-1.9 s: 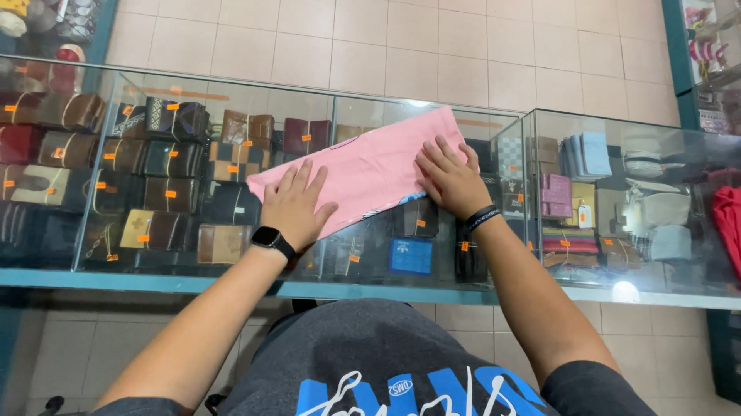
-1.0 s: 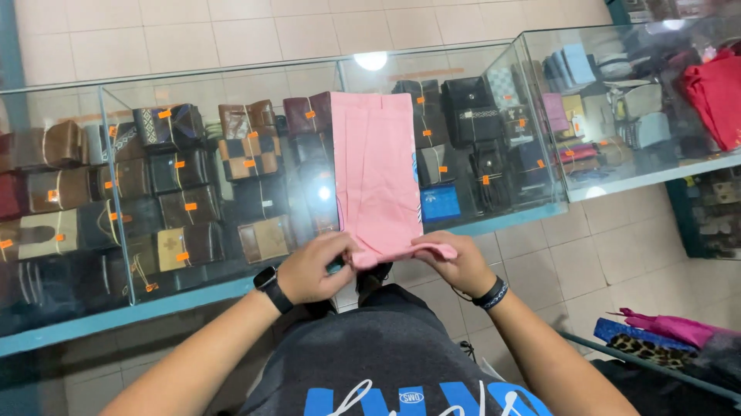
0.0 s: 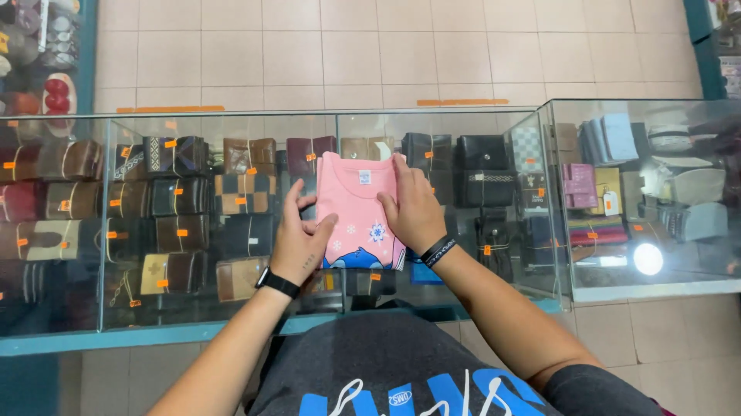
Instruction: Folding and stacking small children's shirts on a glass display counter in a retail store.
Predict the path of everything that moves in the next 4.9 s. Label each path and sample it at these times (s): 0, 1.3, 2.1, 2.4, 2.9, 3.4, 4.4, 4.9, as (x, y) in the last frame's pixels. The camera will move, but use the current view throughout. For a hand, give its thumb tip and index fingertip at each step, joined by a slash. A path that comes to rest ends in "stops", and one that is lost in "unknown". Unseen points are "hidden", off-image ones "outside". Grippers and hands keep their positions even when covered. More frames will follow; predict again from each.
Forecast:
pink cartoon-print children's shirt: (360, 213) (349, 222) (347, 214) (349, 236) (359, 243) (441, 273) outside outside
left hand: (334, 219)/(299, 183) (374, 231)/(379, 200) (355, 279)/(371, 244) (338, 242)/(343, 230) (367, 217)/(332, 193) (460, 249)/(434, 255) outside outside
right hand: (381, 193)/(396, 155) (383, 266)/(408, 248) (353, 318)/(361, 263) (402, 316)/(406, 271) (437, 321)/(434, 292) (498, 306)/(486, 289) outside outside

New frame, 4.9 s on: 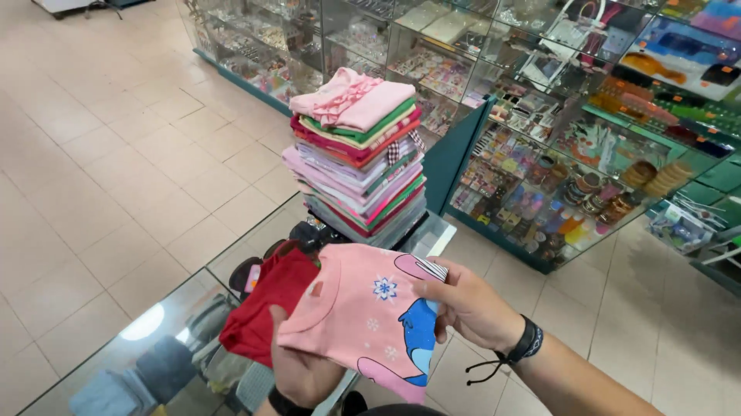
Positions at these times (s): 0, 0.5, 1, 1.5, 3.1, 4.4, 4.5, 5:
pink cartoon-print children's shirt: (365, 312) (346, 74) (345, 98) (347, 102) (347, 102) (347, 102) (347, 102) hidden
red long-sleeved children's shirt: (269, 306) (269, 306) (269, 306) (269, 306) (289, 326) outside outside outside
left hand: (272, 301)/(329, 276) (298, 48)/(298, 41) (301, 80)/(290, 81) (342, 85)/(309, 55) (367, 319)/(335, 297) outside outside outside
right hand: (414, 287)/(407, 278) (411, 67)/(403, 66) (396, 83)/(379, 64) (405, 94)/(382, 69) (467, 115)/(427, 106) (353, 398)/(356, 394) (335, 388)/(344, 374) (309, 365)/(310, 359)

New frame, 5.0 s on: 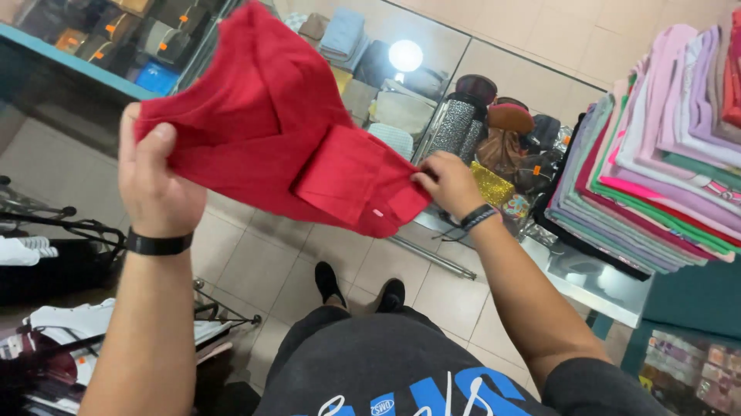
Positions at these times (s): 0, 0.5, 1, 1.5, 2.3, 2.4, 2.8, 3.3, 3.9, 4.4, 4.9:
red long-sleeved children's shirt: (284, 136) (96, 225) (33, 209) outside outside outside outside outside outside outside outside
left hand: (168, 128)/(169, 131) (178, 205)/(175, 212) (6, 190)/(3, 195) outside (13, 16)/outside (53, 14)/outside outside outside outside outside outside
right hand: (415, 175)/(420, 175) (324, 175)/(328, 135) (200, 160)/(194, 149) outside/(4, 49) outside (130, 32)/outside outside outside outside outside outside

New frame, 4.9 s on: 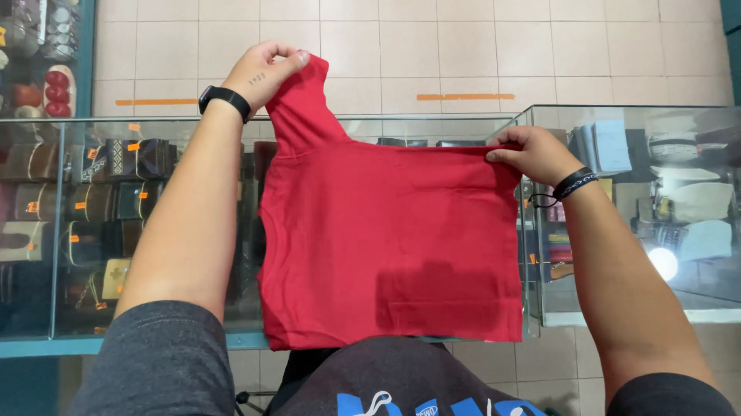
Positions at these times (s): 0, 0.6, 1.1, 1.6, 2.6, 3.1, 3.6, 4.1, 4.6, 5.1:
red long-sleeved children's shirt: (389, 237) (391, 231) (394, 256) (381, 267) (379, 256) (383, 255) (378, 256) (367, 242) (367, 239) (361, 239)
left hand: (306, 54)/(300, 64) (280, 143)/(291, 106) (267, 272)/(263, 250) (282, 218)/(274, 218) (310, 199)/(312, 195) (304, 186)/(300, 171) (324, 200)/(321, 179) (303, 194)/(314, 165) (303, 192)/(323, 162) (316, 230)/(335, 211)
right hand: (489, 154)/(489, 155) (523, 169)/(518, 155) (508, 213)/(521, 197) (303, 268)/(322, 204) (495, 211)/(496, 207) (502, 192)/(505, 188) (473, 196)/(489, 179) (340, 249)/(338, 224) (331, 239)/(338, 242) (366, 259)/(373, 207)

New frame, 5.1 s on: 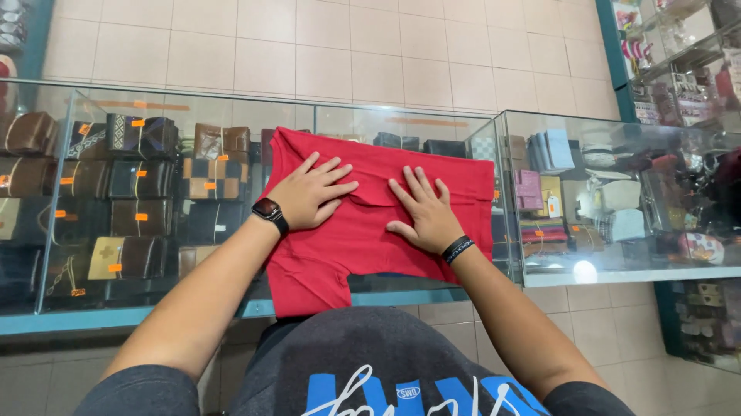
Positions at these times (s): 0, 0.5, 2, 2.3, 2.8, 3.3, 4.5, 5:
red long-sleeved children's shirt: (380, 210) (375, 194) (385, 205) (382, 213) (379, 211) (378, 218) (389, 221) (373, 224)
left hand: (338, 202)/(356, 185) (345, 204)/(357, 168) (304, 169)/(294, 169) (297, 206)/(279, 190) (285, 174)/(289, 162) (246, 207)/(255, 194) (281, 228)/(289, 222) (336, 245)/(351, 238)
right hand: (385, 227)/(390, 182) (412, 190)/(429, 149) (487, 228)/(486, 210) (485, 235)/(486, 214) (479, 257)/(486, 216) (484, 255)/(487, 224) (340, 225)/(349, 202) (392, 175)/(374, 166)

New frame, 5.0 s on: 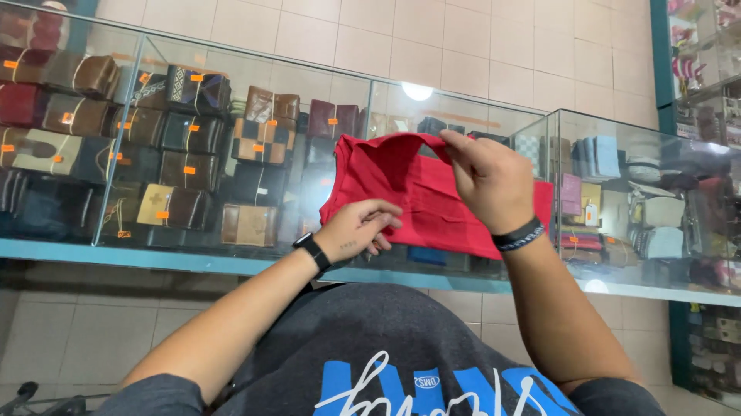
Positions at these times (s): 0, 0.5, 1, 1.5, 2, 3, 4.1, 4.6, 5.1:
red long-sleeved children's shirt: (428, 199) (449, 201) (442, 201) (442, 196) (438, 202) (443, 169) (396, 194) (413, 167) (426, 154)
left hand: (386, 216)/(400, 212) (394, 193)/(405, 194) (352, 221)/(351, 188) (351, 194)/(352, 181) (341, 224)/(346, 195) (340, 172)/(351, 152) (308, 281)/(314, 275) (404, 119)/(393, 116) (403, 112)/(403, 93)
right hand: (458, 151)/(442, 139) (546, 215)/(544, 220) (507, 244)/(524, 234) (525, 228)/(527, 219) (517, 234)/(532, 217) (381, 253)/(385, 209) (395, 284)/(386, 273) (456, 143)/(456, 138) (458, 130)/(486, 97)

